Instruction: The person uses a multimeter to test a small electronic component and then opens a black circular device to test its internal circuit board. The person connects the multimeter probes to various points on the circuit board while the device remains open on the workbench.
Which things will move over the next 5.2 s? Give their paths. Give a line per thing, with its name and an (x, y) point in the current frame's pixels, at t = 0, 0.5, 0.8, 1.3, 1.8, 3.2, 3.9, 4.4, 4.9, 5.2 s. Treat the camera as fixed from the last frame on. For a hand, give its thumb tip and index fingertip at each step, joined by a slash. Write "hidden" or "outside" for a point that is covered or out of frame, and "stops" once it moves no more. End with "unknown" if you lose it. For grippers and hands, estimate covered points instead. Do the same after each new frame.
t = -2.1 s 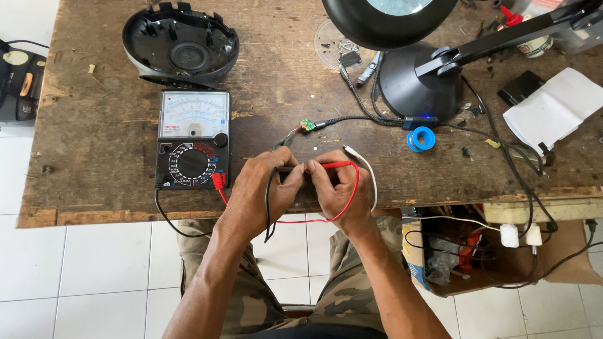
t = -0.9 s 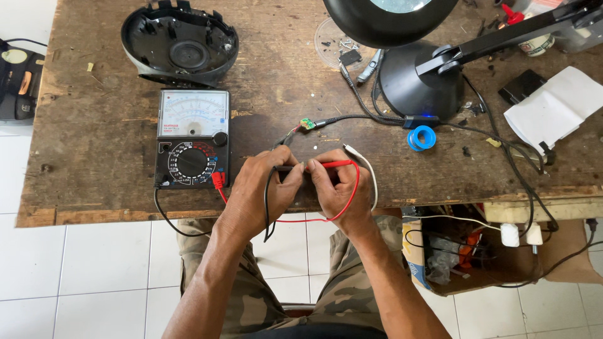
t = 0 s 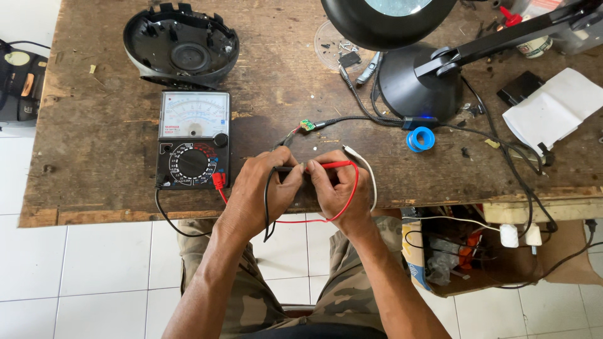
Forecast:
red multimeter probe: (331, 165) (330, 164) (335, 164) (384, 143) (373, 154) (372, 154) (369, 157) (373, 159) (536, 149) (517, 111)
black multimeter probe: (284, 169) (283, 169) (276, 177) (268, 175) (267, 174) (268, 171) (268, 173) (266, 171) (269, 165) (268, 165)
white USB cable: (374, 183) (374, 182) (375, 181) (346, 225) (349, 222) (349, 226) (347, 223) (348, 224) (454, 192) (477, 178)
left hand: (300, 168)/(298, 179) (301, 170)/(297, 180) (299, 174)/(299, 178) (294, 172)/(298, 173) (290, 168)/(293, 167) (289, 166)/(290, 160) (288, 166)/(290, 160) (287, 163)/(288, 159) (287, 163)/(285, 152) (286, 163)/(284, 150)
right hand: (314, 166)/(312, 170) (314, 166)/(312, 170) (317, 164)/(315, 167) (361, 154)/(366, 142) (357, 158)/(356, 160) (353, 164)/(356, 161) (353, 164)/(354, 168) (352, 166)/(354, 164) (522, 130)/(523, 129) (501, 115)/(523, 93)

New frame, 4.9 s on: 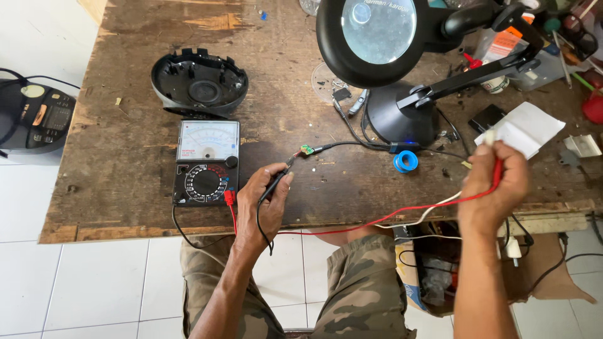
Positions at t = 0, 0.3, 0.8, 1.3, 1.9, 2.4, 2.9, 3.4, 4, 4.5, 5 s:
red multimeter probe: (497, 168) (483, 138) (434, 148) stops
black multimeter probe: (273, 185) (272, 185) (273, 184) (275, 182) (274, 186) (274, 182) (267, 185) (273, 191) (279, 196) stops
white USB cable: (435, 206) (456, 196) (463, 181) stops
tiny silver electronic component: hidden hidden hidden hidden hidden hidden (283, 166) (292, 187) stops
right hand: (488, 153)/(488, 152) (472, 142)/(488, 123) (458, 159)/(476, 132) (473, 319)/(463, 256) (345, 184)/(335, 165) outside/(316, 325) (319, 219)/(317, 213) (310, 186)/(307, 183) stops

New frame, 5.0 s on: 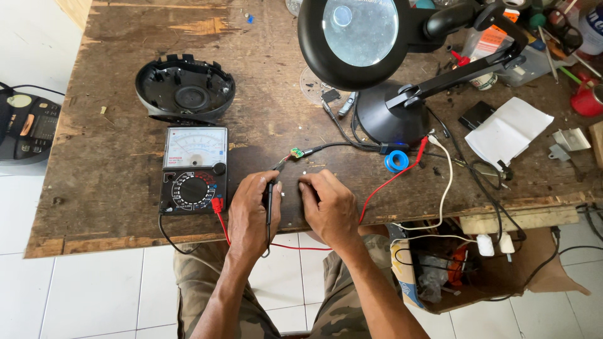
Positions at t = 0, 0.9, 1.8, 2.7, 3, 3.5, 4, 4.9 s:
left hand: (279, 189)/(279, 180) (278, 189)/(279, 179) (279, 187)/(275, 178) (278, 188)/(274, 174) (276, 189)/(271, 174) (280, 185)/(274, 171) (282, 188)/(277, 173) (271, 185)/(268, 171)
right hand: (303, 189)/(300, 186) (304, 189)/(302, 185) (371, 115)/(370, 103) (394, 61)/(382, 71) (373, 73)/(371, 67) (343, 52)/(340, 45) (341, 62)/(336, 53) (312, 134)/(314, 121)

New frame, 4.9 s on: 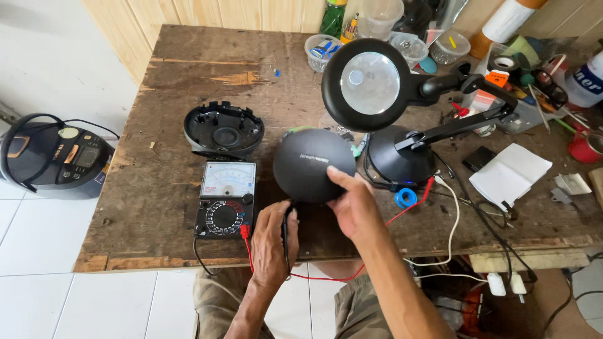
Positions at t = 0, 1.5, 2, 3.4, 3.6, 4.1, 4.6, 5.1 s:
black multimeter probe: (285, 231) (279, 244) (276, 240) (276, 242) (276, 235) stops
black round speaker body with circuit board: (314, 184) (302, 207) (298, 208) (299, 190) stops
black round speaker cover: (314, 164) (300, 186) (296, 185) (300, 146) (305, 140) (309, 131) (304, 116) (306, 111)
left hand: (293, 221)/(291, 208) (306, 236)/(278, 189) (308, 238)/(263, 188) (307, 233)/(262, 191) (310, 236)/(271, 194) (308, 235)/(274, 197) (308, 236)/(277, 204) (306, 234)/(277, 202)
right hand: (331, 174)/(333, 162) (348, 202)/(346, 178) (310, 211)/(329, 175) (339, 156)/(336, 138) (347, 149)/(344, 137) (346, 141)/(347, 136) (344, 122)/(340, 125) (335, 124)/(332, 133)

